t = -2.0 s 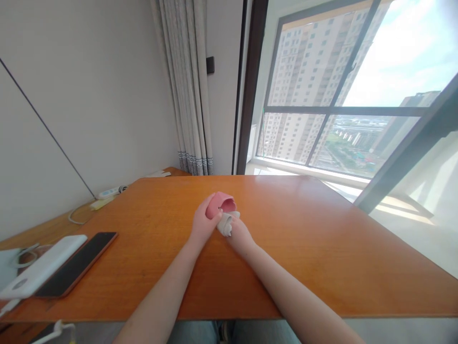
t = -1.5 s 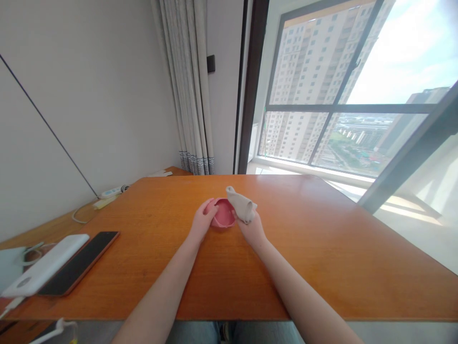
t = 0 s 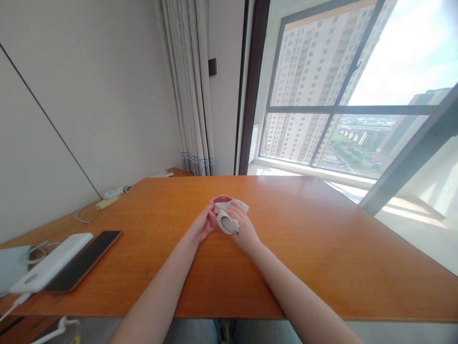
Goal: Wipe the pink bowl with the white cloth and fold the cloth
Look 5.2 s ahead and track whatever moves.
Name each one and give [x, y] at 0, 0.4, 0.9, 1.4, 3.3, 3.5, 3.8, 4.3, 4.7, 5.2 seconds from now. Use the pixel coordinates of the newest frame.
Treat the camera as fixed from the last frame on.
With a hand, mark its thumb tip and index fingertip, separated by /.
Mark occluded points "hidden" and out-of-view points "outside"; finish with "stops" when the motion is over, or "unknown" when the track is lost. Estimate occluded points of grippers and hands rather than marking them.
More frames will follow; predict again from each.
pink bowl: [222, 205] [228, 208] [223, 210] [221, 214] [228, 209] [229, 209] [217, 218] [223, 213] [220, 210] [234, 215]
white cloth: [229, 218] [230, 219] [224, 224] [225, 228] [229, 223] [230, 223] [224, 234] [258, 204] [238, 210] [251, 203]
left hand: [214, 203]/[222, 201] [222, 209]/[228, 205] [216, 204]/[226, 204] [215, 204]/[223, 204] [219, 204]/[226, 200] [219, 204]/[227, 200] [216, 207]/[225, 209] [215, 202]/[220, 200] [213, 201]/[218, 199] [224, 207]/[229, 202]
right hand: [227, 226]/[220, 216] [230, 222]/[226, 220] [222, 231]/[219, 224] [224, 231]/[221, 230] [228, 225]/[226, 224] [230, 223]/[229, 226] [223, 234]/[223, 237] [248, 208]/[247, 199] [231, 215]/[232, 202] [246, 211]/[244, 202]

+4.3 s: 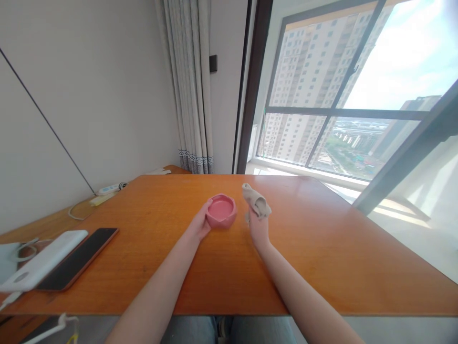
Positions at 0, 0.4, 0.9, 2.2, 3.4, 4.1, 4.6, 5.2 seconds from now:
pink bowl: [221, 211] [218, 208] [232, 214] [227, 216] [230, 210] [225, 210] [227, 209] [232, 214]
white cloth: [256, 203] [236, 209] [250, 201] [241, 202] hidden [243, 202] [243, 217] [248, 212]
left hand: [214, 200]/[219, 198] [211, 199]/[217, 197] [223, 205]/[227, 201] [219, 204]/[225, 203] [223, 206]/[221, 203] [218, 203]/[221, 200] [223, 207]/[219, 200] [224, 207]/[226, 205]
right hand: [247, 207]/[246, 197] [229, 214]/[231, 201] [244, 209]/[243, 200] [238, 206]/[237, 199] unknown

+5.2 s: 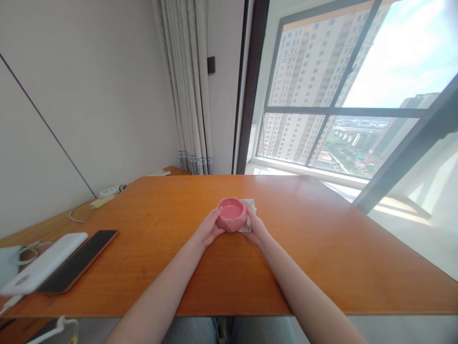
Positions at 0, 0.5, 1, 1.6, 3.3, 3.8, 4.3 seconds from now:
pink bowl: [232, 215] [233, 219] [234, 215] [237, 216] [305, 208] stops
white cloth: [248, 212] [247, 215] [247, 219] [247, 226] [225, 228] [228, 230] [230, 230]
left hand: [223, 208]/[226, 206] [225, 210]/[228, 212] [218, 205]/[230, 213] [223, 208]/[231, 211] [237, 239]/[239, 238] [230, 220]/[230, 223] [220, 208]/[219, 213]
right hand: [243, 206]/[235, 206] [245, 206]/[237, 206] [244, 204]/[237, 205] [245, 203]/[239, 204] [316, 208]/[311, 206] [316, 207]/[313, 207] [291, 205]/[292, 200]

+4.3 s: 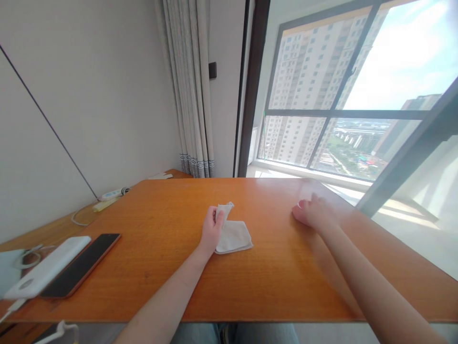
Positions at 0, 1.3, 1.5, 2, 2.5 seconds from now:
white cloth: [232, 233] [229, 214] stops
left hand: [222, 211]/[221, 216] [199, 220]/[197, 223] [202, 219]/[202, 219] [201, 226]/[206, 222] [201, 220]/[201, 224]
right hand: [293, 207]/[294, 203] [260, 219]/[259, 213] [258, 219]/[255, 215] [258, 229]/[254, 227] [252, 225]/[255, 230]

